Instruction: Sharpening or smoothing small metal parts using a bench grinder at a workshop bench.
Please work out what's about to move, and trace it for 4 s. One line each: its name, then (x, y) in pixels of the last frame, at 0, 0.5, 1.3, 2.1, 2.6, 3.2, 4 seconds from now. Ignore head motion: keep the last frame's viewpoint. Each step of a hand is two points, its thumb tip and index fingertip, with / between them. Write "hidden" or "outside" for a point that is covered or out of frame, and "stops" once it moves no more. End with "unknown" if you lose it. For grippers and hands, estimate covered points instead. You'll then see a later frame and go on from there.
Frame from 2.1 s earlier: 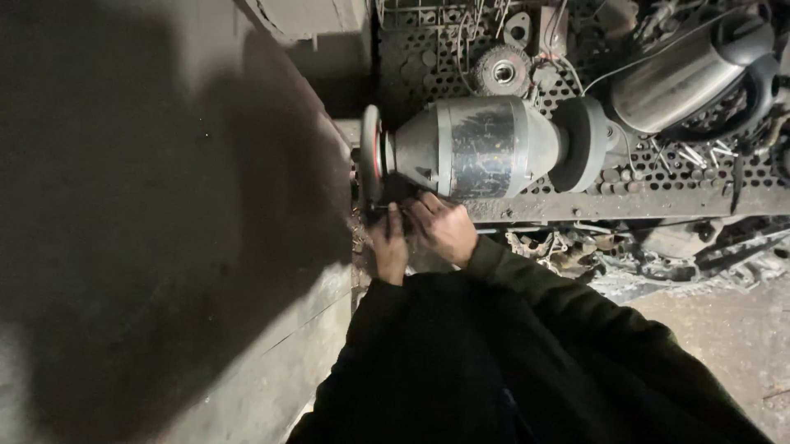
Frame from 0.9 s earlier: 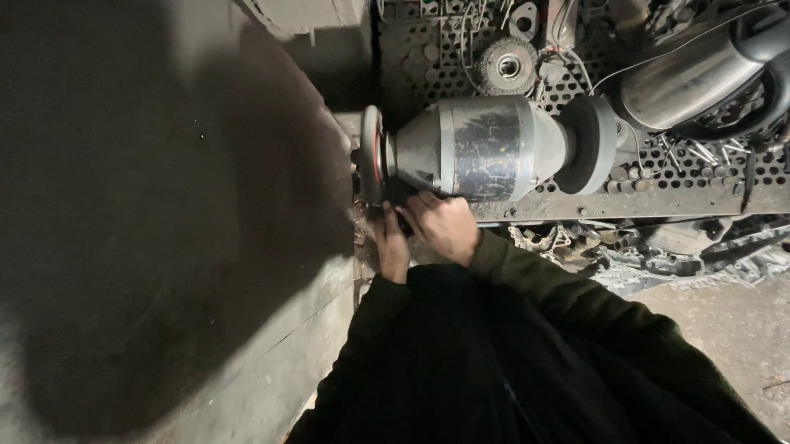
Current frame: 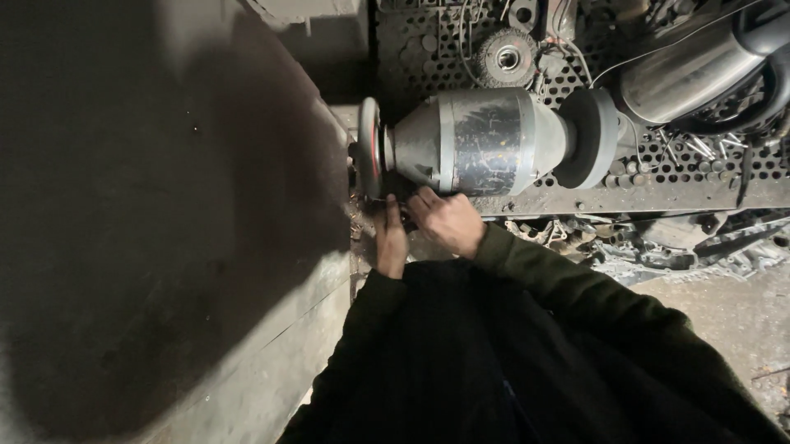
thin steel engine valve: (388, 201) (389, 199) (390, 202) (527, 262) hidden hidden hidden
small metal tappet cup: hidden hidden hidden (558, 263) (776, 265) outside outside
left hand: (389, 199)/(394, 197) (401, 198)/(408, 199) (402, 198)/(415, 197) (516, 267)/(502, 265) (618, 272)/(613, 267) (634, 267)/(623, 262) (695, 291)/(683, 284)
right hand: (417, 219)/(418, 208) (413, 207)/(414, 204) (425, 219)/(420, 202) (536, 266)/(539, 244) (755, 268)/(767, 260) (789, 246)/outside outside

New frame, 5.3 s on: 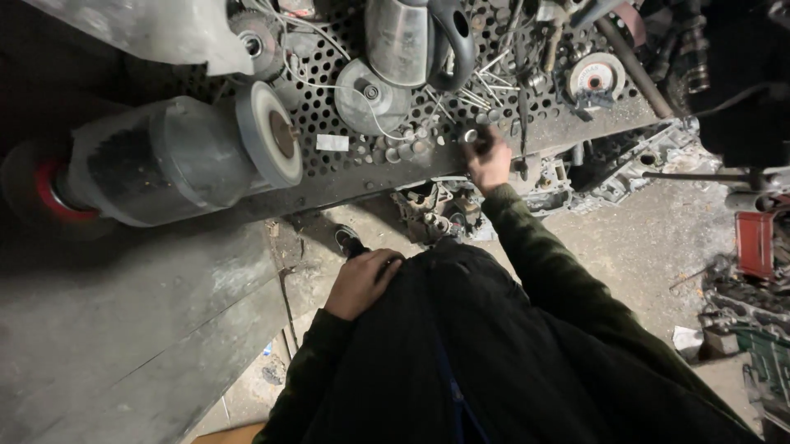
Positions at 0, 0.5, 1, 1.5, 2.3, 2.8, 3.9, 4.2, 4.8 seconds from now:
small metal tappet cup: (470, 136) hidden hidden hidden hidden hidden hidden hidden (526, 96)
left hand: (398, 264)/(397, 259) (399, 261)/(396, 255) (414, 225)/(412, 222) (449, 156)/(458, 127) (448, 138)/(448, 119) (459, 130)/(453, 117) (448, 131)/(444, 108) (486, 119)/(482, 102) (486, 130)/(478, 113)
right hand: (465, 140)/(472, 129) (458, 118)/(470, 106) (432, 260)/(423, 253) (485, 144)/(481, 106) (480, 130)/(479, 122) (510, 122)/(495, 123) (501, 108)/(484, 112) (503, 110)/(486, 110) (539, 97)/(521, 90)

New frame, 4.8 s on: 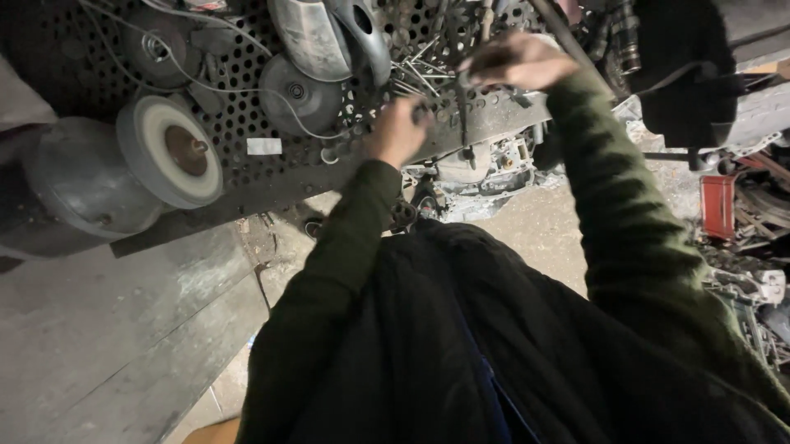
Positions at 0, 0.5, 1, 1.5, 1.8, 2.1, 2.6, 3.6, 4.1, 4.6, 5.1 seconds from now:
small metal tappet cup: (467, 79) (538, 94) (485, 104) (453, 91) (453, 92) (456, 92) (461, 99) (452, 115) (492, 124) (481, 177) (479, 174)
thin steel engine valve: hidden (507, 87) hidden hidden hidden hidden hidden hidden (463, 115) (457, 164) (445, 156)
small metal tappet cup: (421, 116) hidden hidden hidden hidden hidden (398, 123) (343, 174) (357, 174) (393, 191) (409, 161)
left hand: (432, 117)/(424, 98) (483, 131)/(466, 131) (510, 170)/(505, 156) (399, 216)/(394, 210) (403, 216)/(399, 210) (402, 152)/(388, 138) (398, 133)/(386, 106) (335, 176)/(332, 168) (351, 180)/(349, 169) (386, 193)/(385, 185) (402, 172)/(396, 154)
right hand: (479, 79)/(462, 73) (551, 96)/(538, 81) (510, 106)/(485, 96) (461, 85)/(449, 85) (459, 91)/(448, 88) (462, 90)/(450, 85) (474, 95)/(454, 91) (464, 114)/(447, 109) (499, 124)/(485, 113) (488, 179)/(477, 163) (483, 176)/(473, 155)

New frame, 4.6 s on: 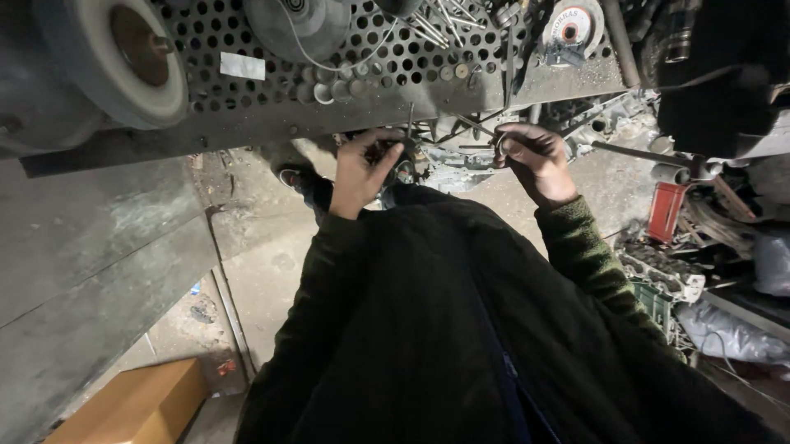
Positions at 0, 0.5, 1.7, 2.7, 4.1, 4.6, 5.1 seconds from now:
small metal tappet cup: (502, 146) (512, 138) (538, 130) (526, 134) (537, 58) hidden hidden
thin steel engine valve: (479, 127) (479, 112) (517, 106) (505, 111) (519, 56) hidden hidden
small metal tappet cup: (406, 146) (443, 110) (422, 71) (419, 79) (465, 53) (434, 101) (393, 160)
left hand: (399, 146)/(398, 137) (433, 120)/(429, 99) (416, 70)/(415, 63) (415, 76)/(413, 66) (465, 48)/(466, 45) (455, 65)/(446, 48) (387, 164)/(395, 118)
right hand: (509, 149)/(501, 130) (517, 141)/(510, 117) (545, 143)/(542, 112) (535, 146)/(529, 114) (542, 67)/(543, 40) (503, 76)/(508, 36) (389, 183)/(382, 162)

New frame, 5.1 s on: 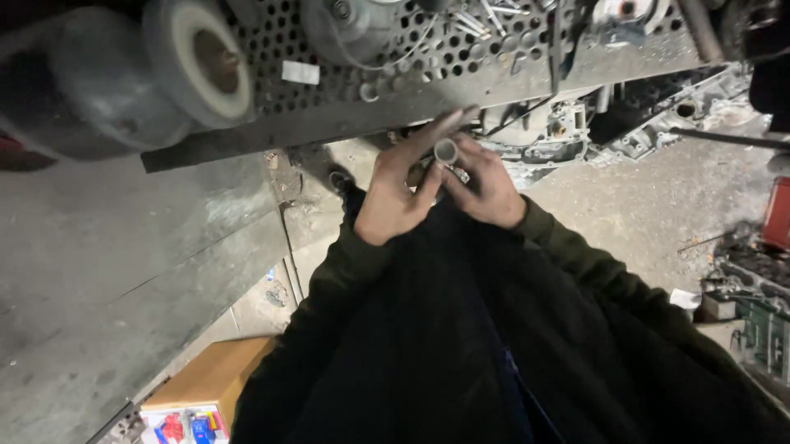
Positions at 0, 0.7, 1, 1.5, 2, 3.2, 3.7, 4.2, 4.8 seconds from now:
thin steel engine valve: hidden hidden (122, 207) (119, 192) (103, 188) (107, 190) (100, 193) (110, 190) (99, 191)
left hand: (439, 155)/(445, 110) (148, 247)/(170, 234) (107, 215)/(134, 200) (110, 202)/(124, 197) (111, 198)/(131, 192) (116, 194)/(137, 185) (124, 196)/(148, 195) (117, 195)/(141, 188) (121, 194)/(143, 195)
right hand: (442, 175)/(435, 154) (186, 261)/(176, 245) (145, 231)/(147, 225) (144, 211)/(147, 208) (125, 200)/(123, 190) (123, 195)/(138, 195) (113, 205)/(122, 200) (133, 190)/(137, 189) (119, 204)/(117, 196)

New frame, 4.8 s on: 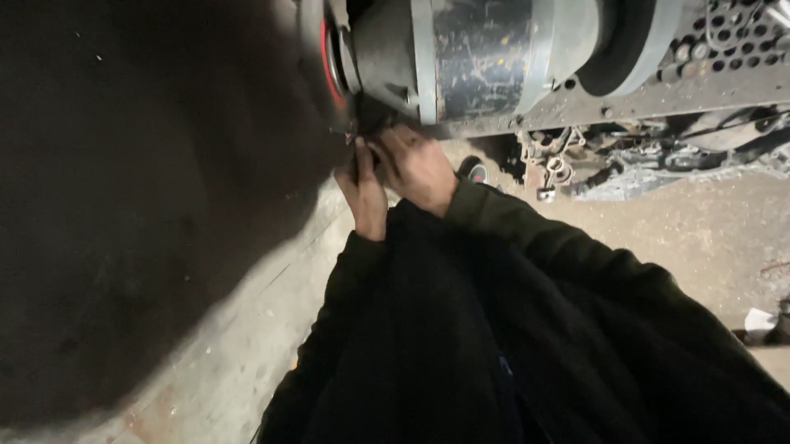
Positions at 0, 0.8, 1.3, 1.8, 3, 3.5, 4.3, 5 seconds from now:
thin steel engine valve: (349, 134) (349, 130) (342, 129) (352, 133) (351, 141) (353, 141) (367, 151) (365, 150)
left hand: (361, 141)/(374, 146) (364, 143)/(370, 135) (361, 143)/(368, 135) (365, 143)/(373, 140) (360, 149)/(369, 145) (360, 147)/(370, 142) (362, 160)/(380, 156) (364, 153)/(381, 152)
right hand: (375, 152)/(376, 143) (372, 136)/(368, 128) (367, 140)/(373, 140) (386, 152)/(377, 130) (379, 149)/(388, 149) (377, 148)/(394, 154) (402, 173)/(396, 151) (396, 165)/(393, 150)

